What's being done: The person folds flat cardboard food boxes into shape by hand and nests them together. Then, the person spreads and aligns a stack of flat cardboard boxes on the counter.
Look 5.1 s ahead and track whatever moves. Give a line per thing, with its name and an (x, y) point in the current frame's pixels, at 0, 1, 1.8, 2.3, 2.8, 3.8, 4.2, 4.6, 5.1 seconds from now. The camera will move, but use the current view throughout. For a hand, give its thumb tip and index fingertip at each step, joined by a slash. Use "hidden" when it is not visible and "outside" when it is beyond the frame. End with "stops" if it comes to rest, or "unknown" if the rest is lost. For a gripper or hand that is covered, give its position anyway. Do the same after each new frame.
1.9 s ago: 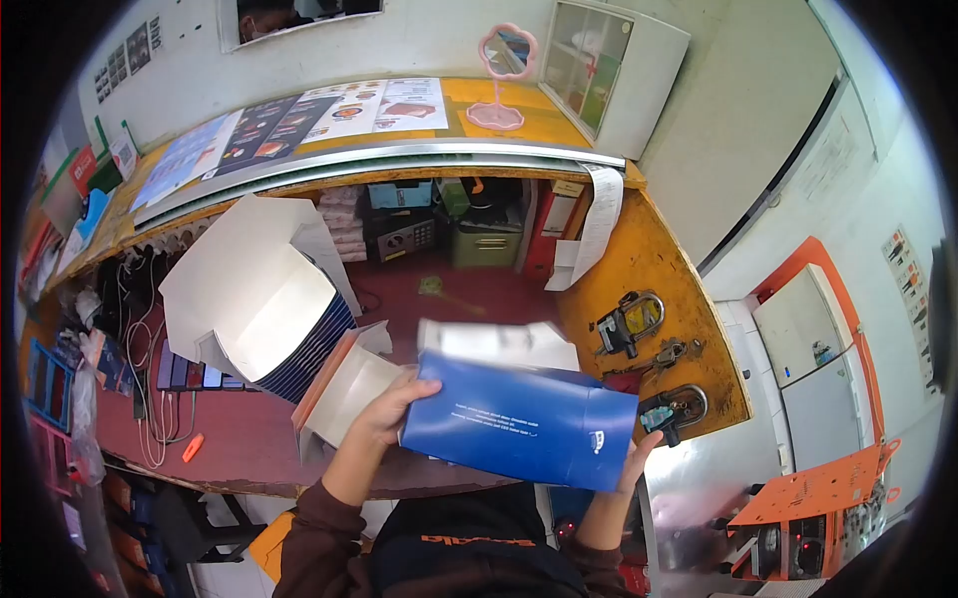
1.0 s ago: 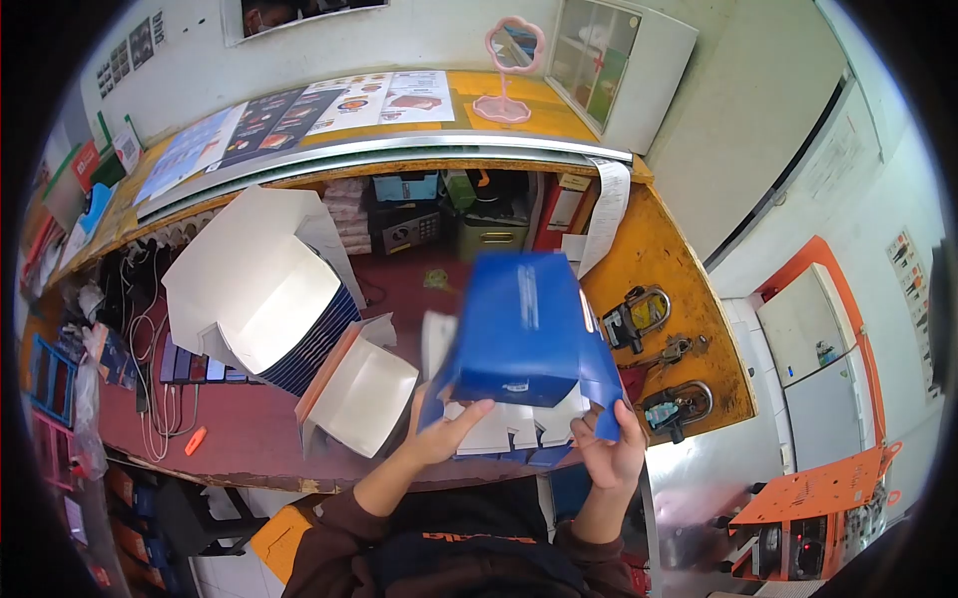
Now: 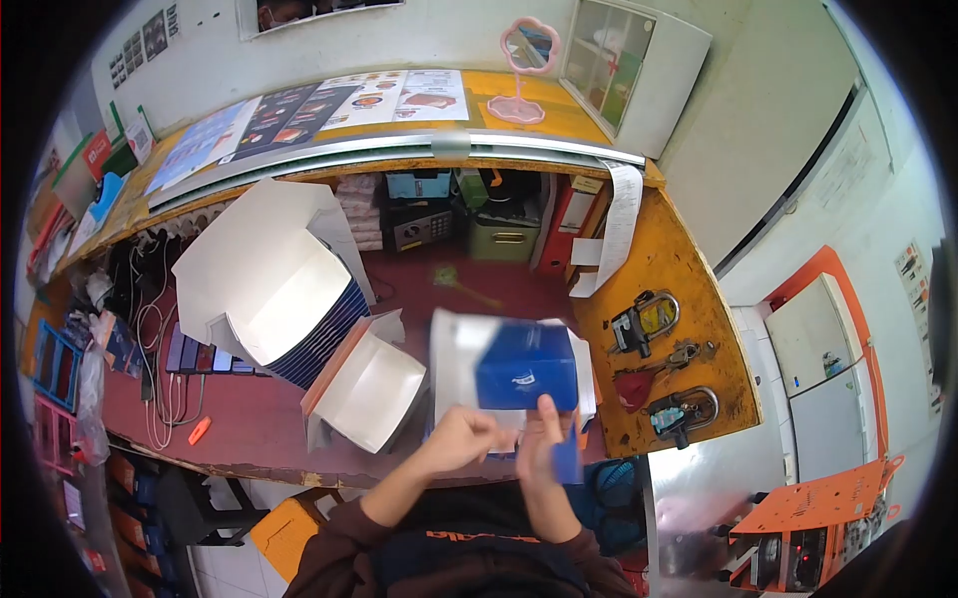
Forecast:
blue cardboard food box: (527, 371) (337, 375) (352, 381) (361, 382) (365, 378) stops
blue cardboard food box: hidden (512, 380) (512, 380) (512, 380) (512, 380) (512, 380) (512, 377) (480, 306) (484, 330)
left hand: (513, 438)/(501, 443) (357, 466)/(355, 463) (361, 467)/(362, 461) (364, 472)/(361, 469) (345, 454)/(337, 439) (482, 457)/(483, 433) (494, 420)/(495, 413) (465, 380)/(472, 373) (527, 421)/(523, 399)
right hand: (540, 398)/(560, 375) (360, 456)/(368, 450) (368, 454)/(376, 451) (355, 452)/(359, 448) (357, 447)/(358, 441) (468, 340)/(462, 332) (493, 446)/(484, 449) (499, 431)/(486, 424) (579, 431)/(582, 420)

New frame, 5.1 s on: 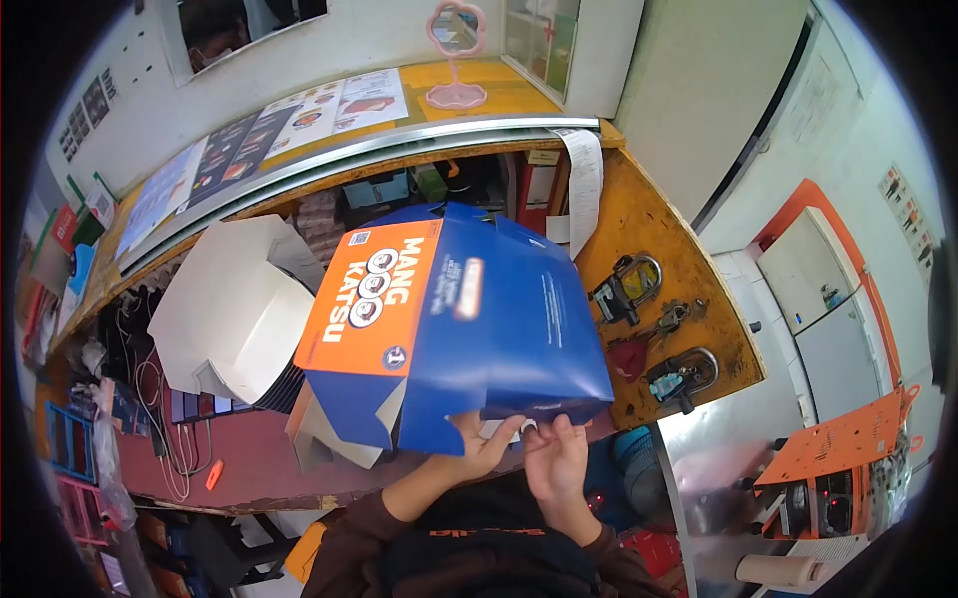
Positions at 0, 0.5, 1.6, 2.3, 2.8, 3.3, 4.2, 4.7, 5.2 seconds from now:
blue cardboard food box: (457, 329) (595, 371) (536, 363) (488, 336) (515, 353) (525, 398) (343, 388) (360, 388) (356, 393)
left hand: (510, 418)/(504, 395) (522, 419)/(517, 398) (467, 417)/(516, 419) (477, 412)/(469, 386) (440, 385)/(460, 376) (489, 469)/(478, 455) (356, 483)/(352, 480) (360, 484)/(360, 480) (348, 466)/(333, 453)
right hand: (566, 420)/(568, 408) (534, 448)/(585, 410) (552, 416)/(578, 385) (587, 386)/(576, 388) (551, 387)/(561, 372) (518, 396)/(529, 387) (357, 470)/(360, 466) (361, 471)/(366, 468) (348, 462)/(355, 458)

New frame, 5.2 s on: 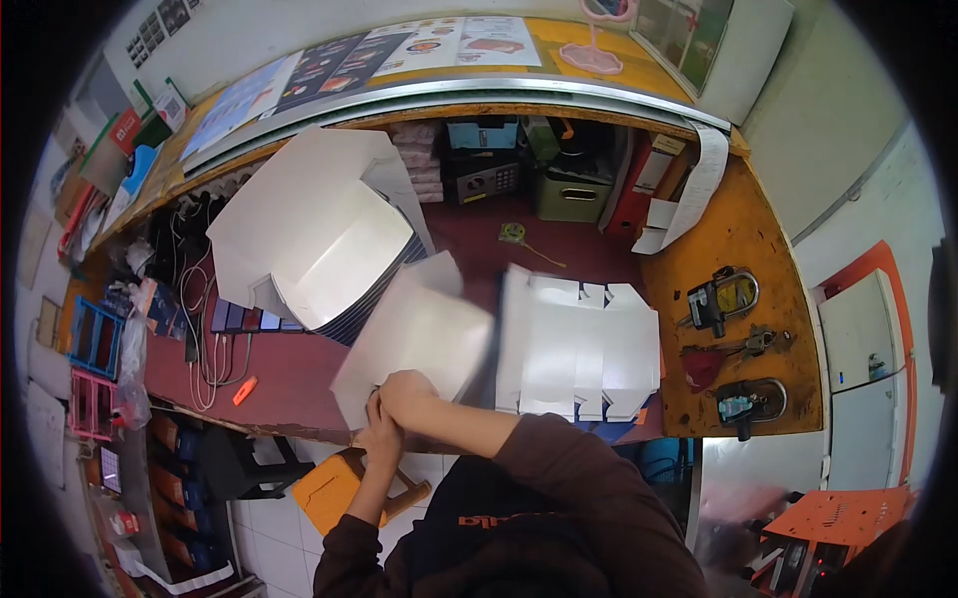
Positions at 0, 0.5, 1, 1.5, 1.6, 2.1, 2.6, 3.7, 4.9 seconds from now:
blue cardboard food box: (578, 347) (578, 347) (607, 342) (650, 335) (643, 324) (808, 351) (830, 376) (744, 452) (713, 317)
left hand: (397, 412)/(384, 396) (545, 419)/(550, 402) (551, 407)/(561, 384) (548, 358)/(549, 353) (535, 342)/(536, 340) (594, 394)/(599, 375) (611, 424)/(614, 400) (522, 328)/(549, 336) (570, 384)/(568, 358)
right hand: (401, 410)/(409, 406) (440, 301)/(460, 301) (544, 383)/(534, 384) (555, 427)/(558, 415) (544, 431)/(549, 418) (701, 431)/(679, 408) (677, 431)/(676, 410) (678, 446)/(676, 409) (688, 386)/(678, 373)

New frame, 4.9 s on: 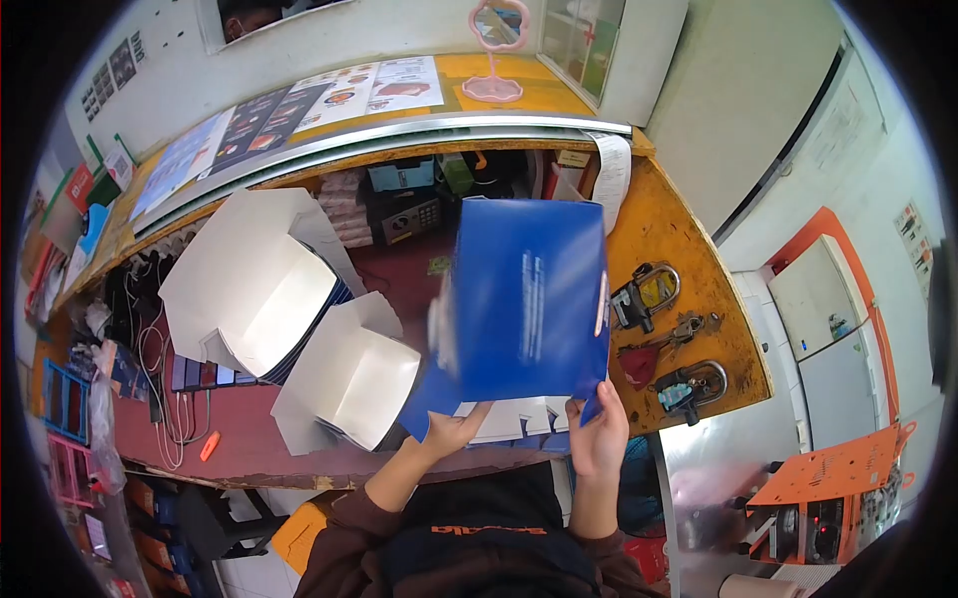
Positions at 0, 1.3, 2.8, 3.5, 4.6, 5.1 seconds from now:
blue cardboard food box: (527, 306) (519, 342) (523, 334) (404, 363) (357, 376) (345, 379)
left hand: (491, 397)/(484, 373) (483, 405)/(482, 377) (492, 398)/(485, 399) (397, 464)/(383, 425) (373, 469)/(372, 463) (363, 453)/(332, 438)
right hand: (607, 381)/(595, 372) (563, 387)/(576, 367) (528, 396)/(550, 369) (424, 458)/(427, 451) (344, 446)/(348, 442) (348, 377)/(365, 363)

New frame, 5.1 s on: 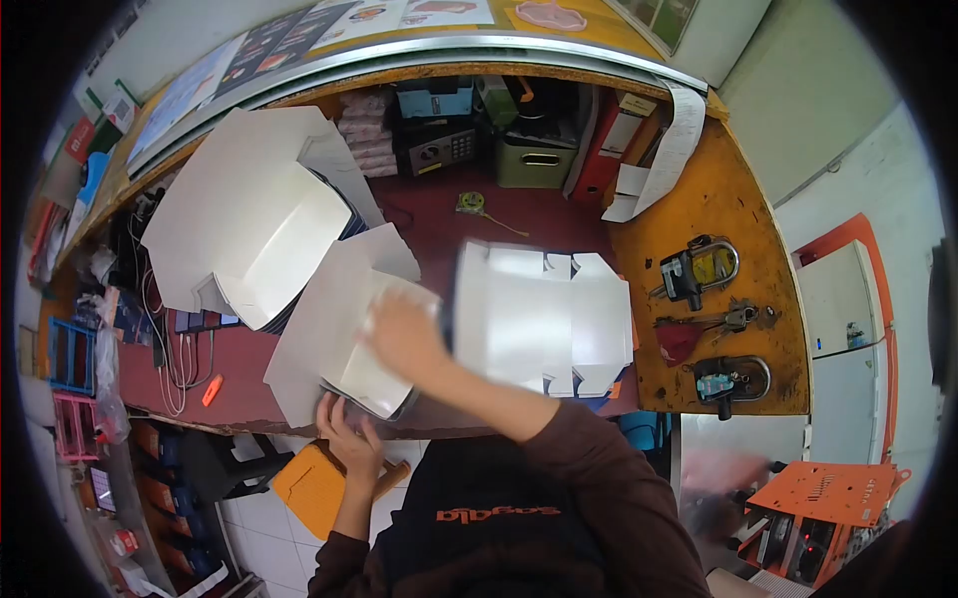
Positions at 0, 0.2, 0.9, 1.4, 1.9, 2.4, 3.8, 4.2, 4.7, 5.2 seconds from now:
blue cardboard food box: (543, 318) (543, 318) (530, 309) (543, 323) (544, 336) (542, 333) (551, 335) (550, 334) (550, 340) (555, 346)
stack of flat cardboard boxes: (543, 324) (543, 324) (530, 316) (543, 326) (544, 340) (542, 337) (551, 338) (550, 338) (549, 344) (552, 350)
left hand: (372, 414)/(338, 398) (403, 402)/(372, 390) (524, 355)/(512, 319) (486, 323)/(467, 308) (494, 328)/(477, 312) (493, 325)/(479, 312) (549, 297)/(543, 280) (548, 295)/(543, 281) (545, 301)/(540, 297) (540, 311)/(537, 304)
right hand: (360, 330)/(380, 313) (406, 284)/(429, 277) (563, 287)/(559, 252) (564, 292)/(564, 278) (570, 315)/(572, 305) (567, 311)/(569, 307) (560, 306)/(563, 300) (558, 306)/(563, 301) (557, 303)/(560, 295) (559, 302)/(566, 300)

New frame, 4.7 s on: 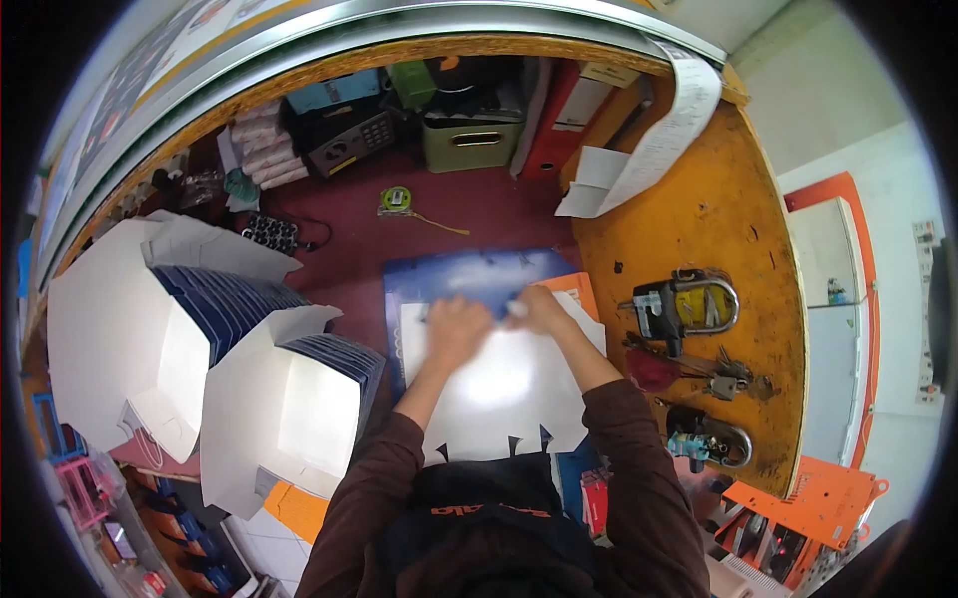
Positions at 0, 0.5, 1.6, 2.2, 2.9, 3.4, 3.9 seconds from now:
blue cardboard food box: (498, 378) (502, 382) (485, 332) (492, 351) (496, 487) (505, 548) (549, 507)
stack of flat cardboard boxes: (498, 378) (502, 382) (488, 346) (497, 442) stops
left hand: (490, 328)/(484, 325) (486, 336)/(482, 329) (480, 385)/(455, 338) (457, 393)/(454, 385) (522, 531)/(514, 501) (398, 589)/(453, 519) (421, 487)/(463, 462)
right hand: (506, 324)/(510, 309) (508, 323)/(517, 318) (514, 289)/(520, 262) (523, 435)/(524, 430) (623, 534)/(633, 517) (587, 569)/(608, 539) (548, 529)/(553, 495)

